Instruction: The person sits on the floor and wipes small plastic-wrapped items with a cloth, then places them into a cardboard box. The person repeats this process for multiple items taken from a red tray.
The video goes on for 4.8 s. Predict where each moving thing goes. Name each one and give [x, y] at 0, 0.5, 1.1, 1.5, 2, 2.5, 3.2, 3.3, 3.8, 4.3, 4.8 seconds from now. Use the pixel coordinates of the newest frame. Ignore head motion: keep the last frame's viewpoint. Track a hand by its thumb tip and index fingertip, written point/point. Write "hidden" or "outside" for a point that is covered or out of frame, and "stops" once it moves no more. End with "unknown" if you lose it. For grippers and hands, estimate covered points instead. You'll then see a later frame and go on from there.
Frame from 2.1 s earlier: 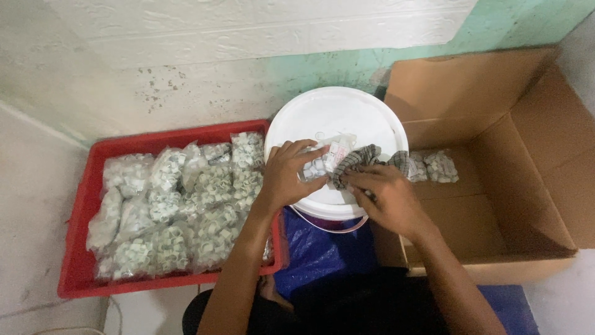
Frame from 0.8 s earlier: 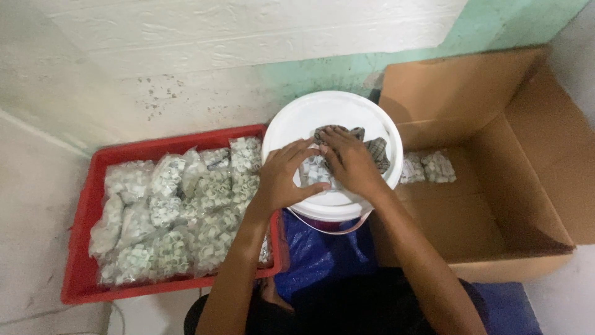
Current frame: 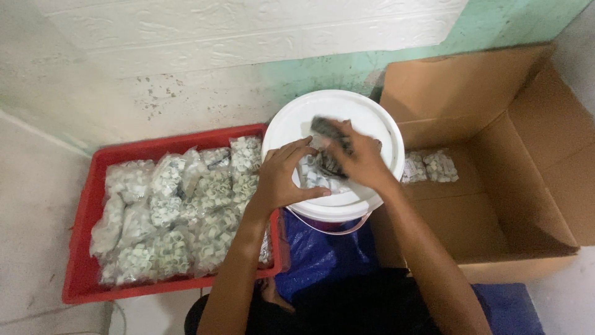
gray striped cloth: [335, 144] [357, 174] [337, 147] [352, 166] [314, 155] [325, 150] [351, 149] [351, 151] [349, 152] [314, 132] [335, 162]
labeled plastic bag of white clips: [317, 171] [318, 165] [306, 164] [312, 159] [297, 165] [301, 155] [316, 150] [317, 148] [311, 152] [300, 160] [307, 151]
left hand: [328, 194]/[316, 154] [328, 194]/[313, 153] [322, 177]/[306, 147] [320, 180]/[304, 145] [313, 177]/[287, 135] [311, 181]/[287, 138] [311, 161]/[300, 147] [308, 153]/[305, 154] [297, 147]/[290, 143] [318, 180]/[291, 127] [309, 183]/[293, 126]
right hand: [322, 138]/[328, 121] [342, 199]/[338, 198] [321, 137]/[319, 122] [340, 188]/[332, 183] [297, 172]/[301, 168] [300, 170]/[295, 164] [349, 140]/[351, 139] [350, 138]/[351, 137] [351, 138]/[352, 140] [297, 145]/[297, 127] [320, 184]/[312, 173]

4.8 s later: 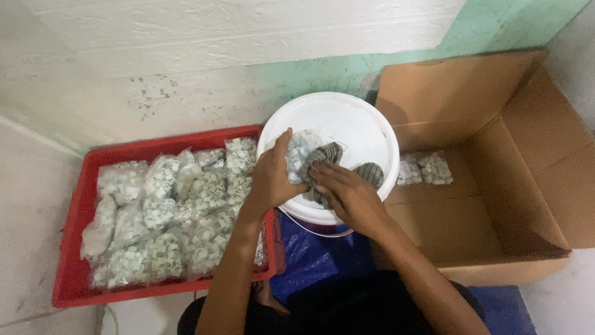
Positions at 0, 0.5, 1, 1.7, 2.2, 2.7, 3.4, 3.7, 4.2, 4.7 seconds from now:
gray striped cloth: [331, 165] [304, 138] [340, 187] [321, 130] [349, 170] [319, 147] [343, 137] [314, 141] [340, 171] [329, 161]
labeled plastic bag of white clips: [303, 154] [290, 163] [307, 157] [298, 161] [312, 158] [297, 163] [310, 159] [300, 169] [309, 161] [305, 164]
left hand: [305, 185]/[289, 128] [312, 187]/[281, 130] [313, 188]/[305, 147] [314, 177]/[293, 141] [313, 178]/[295, 139] [312, 182]/[296, 142] [304, 174]/[297, 139] [318, 184]/[296, 145] [317, 190]/[305, 145] [318, 192]/[305, 146]
right hand: [316, 187]/[308, 176] [291, 153]/[285, 145] [345, 180]/[340, 175] [306, 151]/[301, 140] [340, 199]/[333, 191] [309, 153]/[311, 138] [342, 131]/[342, 117] [302, 153]/[300, 139] [337, 163]/[339, 159] [324, 183]/[317, 167]

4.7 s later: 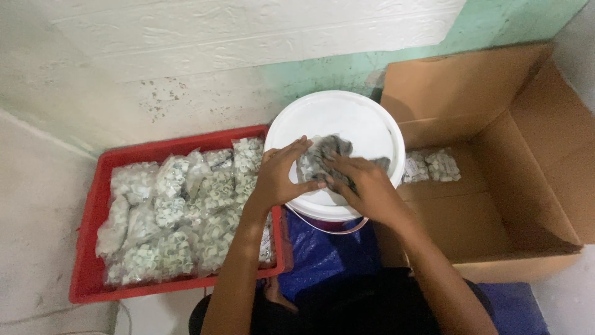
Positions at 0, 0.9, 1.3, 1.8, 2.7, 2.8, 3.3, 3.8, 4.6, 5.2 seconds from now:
gray striped cloth: [335, 158] [325, 145] [354, 184] [339, 165] [324, 150] [337, 163] [321, 147] [356, 175] [347, 168] [350, 149]
labeled plastic bag of white clips: [311, 162] [301, 166] [313, 163] [303, 170] [311, 174] [311, 164] [311, 173] [316, 170] [313, 165] [317, 168]
left hand: [324, 189]/[311, 144] [319, 181]/[304, 151] [317, 180]/[310, 150] [318, 183]/[311, 152] [318, 184]/[297, 146] [316, 184]/[302, 149] [315, 184]/[299, 149] [301, 164]/[308, 153] [321, 186]/[311, 153] [324, 193]/[309, 150]
right hand: [330, 180]/[324, 164] [316, 153]/[315, 143] [350, 188]/[347, 187] [332, 191]/[325, 172] [323, 170]/[313, 159] [336, 189]/[328, 178] [313, 159]/[312, 146] [360, 176]/[354, 168] [347, 181]/[341, 171] [355, 142]/[352, 132]

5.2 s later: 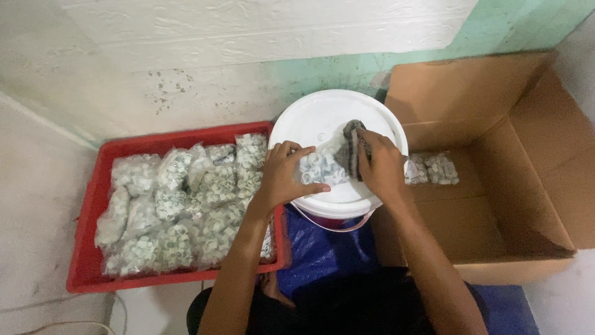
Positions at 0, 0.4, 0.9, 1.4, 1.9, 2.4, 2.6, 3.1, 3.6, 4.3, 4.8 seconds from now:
gray striped cloth: [354, 149] [329, 162] [382, 137] [325, 167] [353, 153] [336, 160] [353, 155] [355, 159] [395, 147] stops
labeled plastic bag of white clips: [321, 167] [308, 168] [332, 154] [305, 174] [327, 160] [316, 166] [327, 163] [323, 155] [459, 106] [518, 151] [504, 140]
left hand: [327, 191]/[313, 149] [315, 191]/[308, 153] [337, 194]/[340, 168] [315, 181]/[309, 158] [326, 195]/[313, 149] [326, 195]/[308, 142] [328, 194]/[317, 154] [300, 177]/[318, 159] [377, 149]/[359, 106] [467, 179]/[448, 159] [465, 169]/[458, 159]
right hand: [360, 142]/[357, 132] [330, 169]/[325, 151] [397, 132]/[386, 125] [314, 172]/[309, 154] [353, 143]/[352, 132] [339, 169]/[330, 152] [357, 151]/[350, 136] [340, 145]/[337, 121] [404, 156]/[417, 142] [476, 175]/[473, 178] [476, 159]/[476, 162]

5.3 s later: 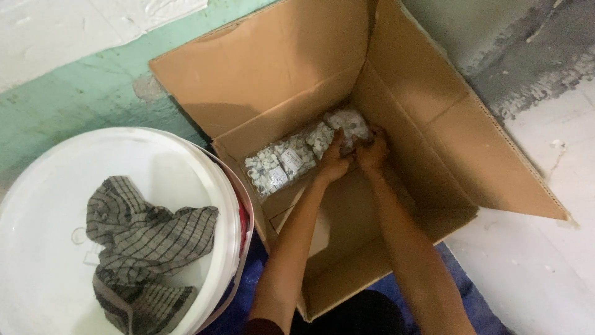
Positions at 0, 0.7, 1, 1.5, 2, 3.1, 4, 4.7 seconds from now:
gray striped cloth: [144, 249] [144, 249] [144, 249] [144, 249] [144, 249] [144, 249] [144, 249] [31, 255]
labeled plastic bag of white clips: [349, 128] [292, 200] stops
clear plastic bag of white clips: outside outside outside outside outside outside [150, 228] [147, 232]
left hand: [352, 155]/[342, 129] [304, 200]/[304, 170] outside outside outside outside [45, 301]/[17, 276] outside
right hand: [355, 132]/[369, 124] [309, 170]/[306, 161] outside/[209, 325] outside outside outside [63, 323]/[97, 282] outside

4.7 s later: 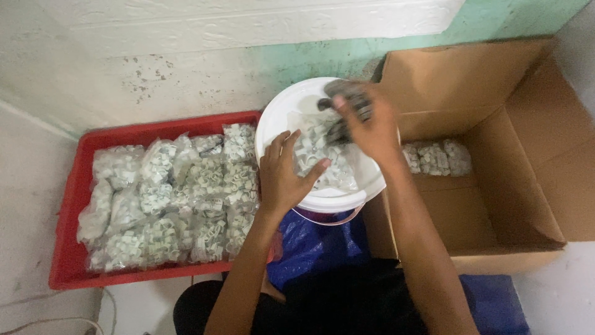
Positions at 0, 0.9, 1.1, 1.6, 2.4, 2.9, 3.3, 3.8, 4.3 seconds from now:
gray striped cloth: [348, 109] [344, 116] [341, 121] [341, 168] [343, 102] [340, 145] [350, 129] [348, 163] [340, 138]
left hand: [327, 161]/[297, 131] [338, 180]/[306, 132] [338, 179]/[306, 132] [327, 186]/[307, 133] [340, 169]/[307, 124] [329, 177]/[315, 124] [328, 175]/[316, 126] [323, 170]/[312, 137] [321, 168]/[314, 136]
right hand: [331, 93]/[345, 80] [341, 115]/[348, 109] [333, 120]/[336, 115] [327, 176]/[321, 172] [344, 75]/[342, 70] [340, 166]/[331, 149] [340, 99]/[343, 80] [342, 176]/[334, 155] [328, 132]/[329, 120]

